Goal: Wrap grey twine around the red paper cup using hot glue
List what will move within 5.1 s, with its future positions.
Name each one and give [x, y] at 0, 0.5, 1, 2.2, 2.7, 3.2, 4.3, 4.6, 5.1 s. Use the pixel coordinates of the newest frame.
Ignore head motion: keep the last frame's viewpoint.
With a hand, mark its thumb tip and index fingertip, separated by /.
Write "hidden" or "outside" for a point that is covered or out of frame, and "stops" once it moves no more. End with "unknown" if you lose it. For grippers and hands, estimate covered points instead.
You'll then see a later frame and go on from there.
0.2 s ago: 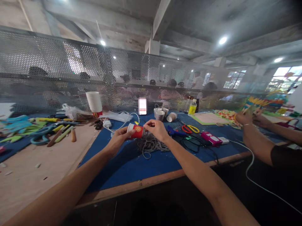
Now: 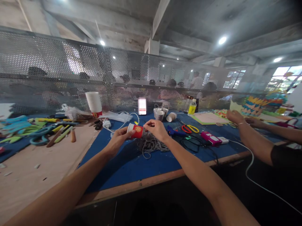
red paper cup: [135, 131] [136, 131] [136, 131] [137, 131] [134, 130] [134, 130] [132, 132] [130, 131] [131, 126]
left hand: [136, 131]/[139, 129] [137, 131]/[139, 130] [137, 132]/[140, 130] [138, 132]/[140, 131] [134, 128]/[135, 128] [133, 128]/[135, 127] [131, 127]/[136, 127] [130, 126]/[134, 125] [129, 126]/[130, 124]
right hand: [144, 126]/[145, 127] [144, 126]/[145, 128] [144, 126]/[146, 128] [145, 122]/[145, 127] [143, 124]/[143, 122] [143, 125]/[142, 122] [140, 127]/[140, 127] [141, 127]/[140, 129] [172, 126]/[171, 125]

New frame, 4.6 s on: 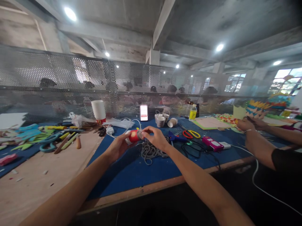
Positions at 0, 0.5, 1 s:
right hand: [142, 133]/[142, 134] [173, 132]/[172, 130] [178, 138]/[177, 134]

